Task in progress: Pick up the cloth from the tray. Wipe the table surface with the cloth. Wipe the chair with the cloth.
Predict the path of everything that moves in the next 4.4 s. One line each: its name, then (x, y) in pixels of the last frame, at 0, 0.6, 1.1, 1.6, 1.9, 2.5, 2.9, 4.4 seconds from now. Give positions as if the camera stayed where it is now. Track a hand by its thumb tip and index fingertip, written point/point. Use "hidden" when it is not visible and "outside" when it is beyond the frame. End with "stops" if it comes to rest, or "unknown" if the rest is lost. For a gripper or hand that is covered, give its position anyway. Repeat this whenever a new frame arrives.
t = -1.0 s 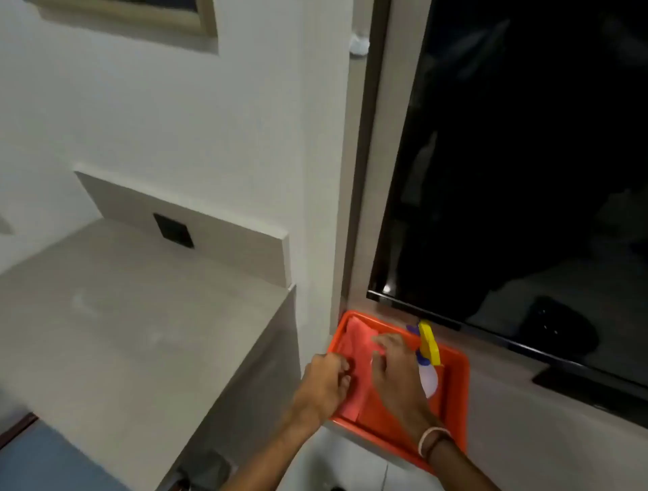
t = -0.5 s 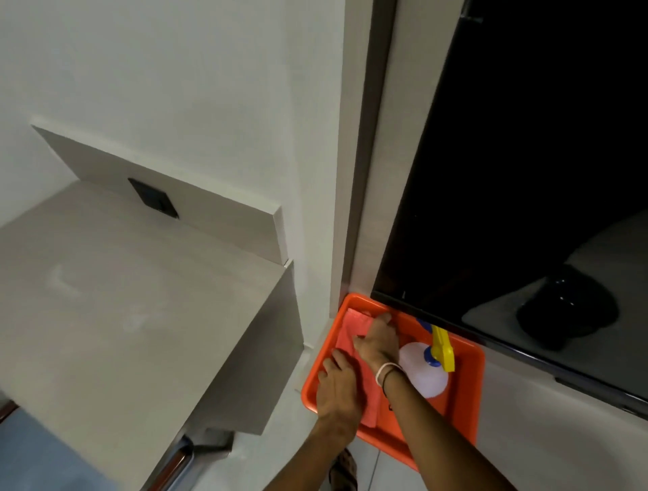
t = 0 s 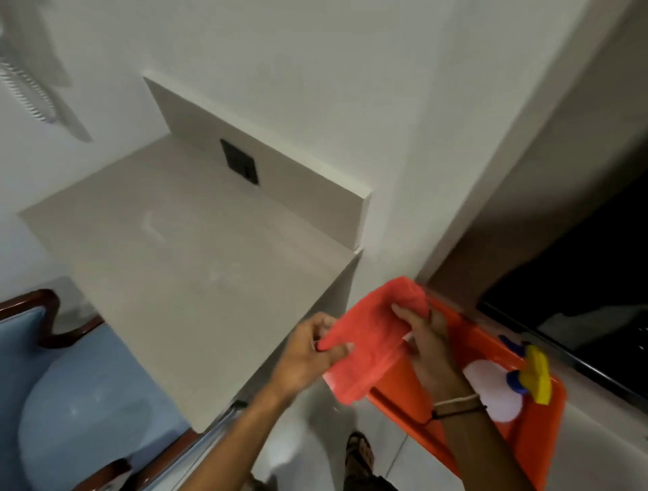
red folded cloth: (372, 337) (245, 308) (168, 212) (201, 305) (209, 295) (59, 295) (130, 357) (67, 408)
left hand: (348, 350)/(336, 340) (125, 288)/(122, 280) (87, 254)/(75, 241) (87, 256)/(75, 243) (87, 256)/(75, 243) outside (46, 437)/(27, 431) outside
right hand: (389, 309)/(398, 298) (212, 296)/(260, 291) (147, 222)/(162, 196) (191, 326)/(187, 291) (190, 307)/(203, 274) (61, 295)/(51, 277) (118, 360)/(132, 335) (65, 425)/(72, 397)

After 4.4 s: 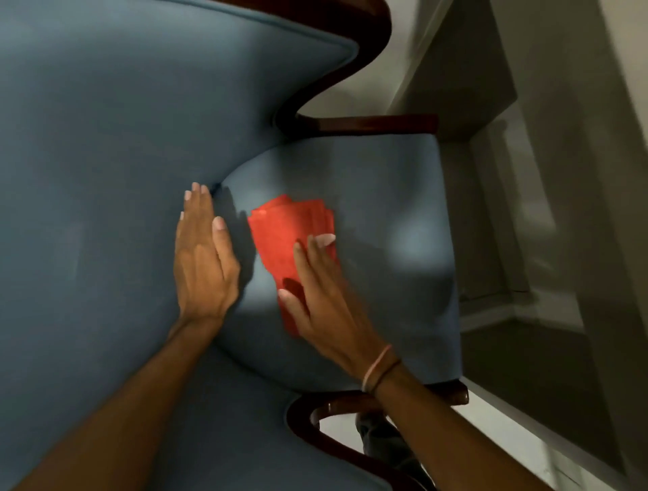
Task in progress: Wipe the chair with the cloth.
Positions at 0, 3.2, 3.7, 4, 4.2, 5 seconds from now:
red folded cloth: (294, 255) (69, 258) (143, 194) (105, 153) (73, 120) outside
left hand: (213, 224)/(200, 196) outside unknown
right hand: (289, 287)/(305, 244) (53, 170)/(125, 178) (166, 142)/(200, 135) unknown

